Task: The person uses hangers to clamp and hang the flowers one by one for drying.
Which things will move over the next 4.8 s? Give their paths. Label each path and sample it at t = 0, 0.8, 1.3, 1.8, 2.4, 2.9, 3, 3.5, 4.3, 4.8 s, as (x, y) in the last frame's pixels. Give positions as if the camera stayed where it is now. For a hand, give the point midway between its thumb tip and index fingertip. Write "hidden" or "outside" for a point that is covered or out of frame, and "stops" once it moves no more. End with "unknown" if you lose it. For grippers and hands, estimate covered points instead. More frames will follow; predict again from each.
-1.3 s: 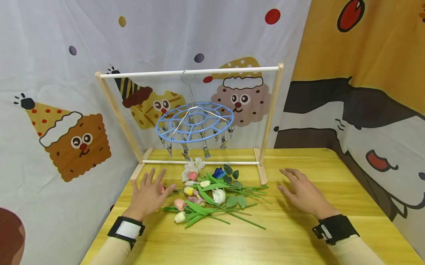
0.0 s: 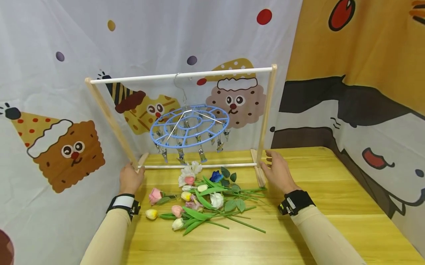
wooden rack with white rods: (183, 75) (182, 76) (184, 76) (194, 76) (208, 76) (218, 76) (220, 76) (229, 76) stops
round blue clip hanger: (190, 124) (190, 126) (191, 126) (200, 126) (214, 127) (223, 128) (224, 128) (232, 128) (232, 130) (236, 129)
left hand: (138, 165) (130, 157) (131, 159) (134, 159) (144, 161) (151, 163) (152, 163) (159, 168) stops
right hand: (266, 157) (263, 149) (265, 150) (274, 150) (286, 151) (295, 151) (296, 151) (304, 152) (308, 155) (308, 156)

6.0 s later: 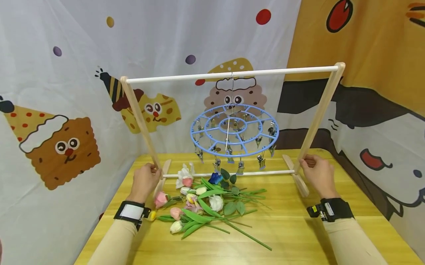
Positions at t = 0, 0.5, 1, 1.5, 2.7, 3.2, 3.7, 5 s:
pink tulip: (196, 217) (196, 217) (196, 217) (196, 217) (212, 213) (214, 212) (214, 208) (220, 191)
left hand: (159, 170) (170, 173) (194, 182) (216, 201) (223, 222) (224, 218) (224, 210) (221, 185)
right hand: (306, 159) (303, 161) (285, 168) (268, 179) (246, 199) (249, 194) (259, 176) (257, 165)

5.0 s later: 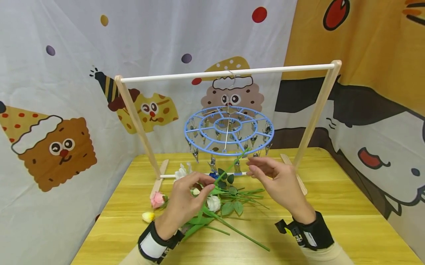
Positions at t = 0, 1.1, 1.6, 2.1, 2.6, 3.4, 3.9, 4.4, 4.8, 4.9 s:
pink tulip: (207, 194) (226, 182) (227, 183) (229, 182) (233, 182) (232, 182) (231, 182) (236, 183) (242, 180) (243, 180)
left hand: (216, 186) (227, 176) (227, 175) (229, 174) (230, 172) (229, 175) (227, 181) (225, 195) (229, 214) (229, 216)
right hand: (253, 165) (233, 169) (240, 163) (242, 161) (240, 163) (235, 164) (234, 166) (239, 167) (248, 165) (249, 165)

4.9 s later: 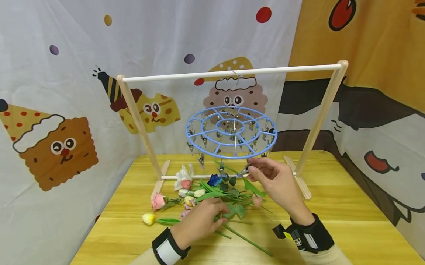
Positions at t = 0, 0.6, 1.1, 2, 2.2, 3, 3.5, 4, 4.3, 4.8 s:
pink tulip: (246, 182) (245, 182) (245, 182) (245, 182) (245, 182) (245, 182) (245, 182) (230, 187) (243, 184) (250, 185)
yellow tulip: (222, 224) (222, 222) (222, 222) (219, 200) (219, 198) (215, 189) (212, 186) (210, 186) (210, 187) (216, 189)
left hand: (231, 219) (233, 227) (234, 231) (233, 201) (232, 197) (223, 190) (217, 184) stops
right hand: (252, 167) (262, 170) (259, 189) (254, 198) (253, 192) (249, 182) (238, 165) (248, 161) (258, 159) (269, 153)

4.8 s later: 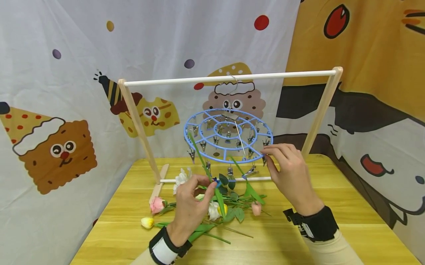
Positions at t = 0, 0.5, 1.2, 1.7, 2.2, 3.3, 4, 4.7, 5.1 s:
pink tulip: (249, 186) (253, 186) (260, 160) stops
yellow tulip: (216, 189) (224, 191) (230, 190) (236, 190) (234, 191) (240, 182) (239, 184) (237, 184) (245, 182)
left hand: (216, 185) (224, 187) (230, 185) (235, 186) (236, 186) (239, 181) (238, 180) (235, 187) (225, 200)
right hand: (268, 156) (274, 150) (241, 174) (239, 172) (240, 170) (242, 170) (240, 169) (243, 169) (249, 170)

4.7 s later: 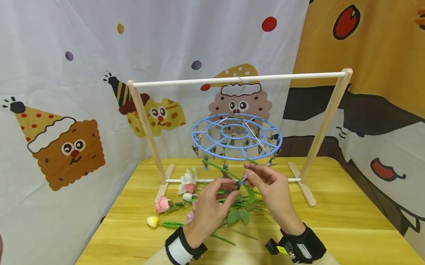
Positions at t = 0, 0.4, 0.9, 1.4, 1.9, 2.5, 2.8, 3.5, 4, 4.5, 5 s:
yellow tulip: (244, 185) (252, 183) (259, 181) (265, 175) (268, 172) (257, 174) stops
mauve flower with thin stem: (192, 214) (192, 214) (192, 214) (192, 214) (192, 214) (197, 201) (197, 202) (201, 207) (201, 206) (200, 199) (192, 188)
left hand: (240, 189) (231, 201) (226, 209) (222, 222) (221, 225) (219, 236) (218, 234) (218, 222) (219, 219) (217, 213) (212, 209)
right hand: (249, 170) (255, 171) (262, 170) (270, 165) (276, 162) (279, 165) (271, 184) (245, 233) (247, 230) (249, 220) (248, 213)

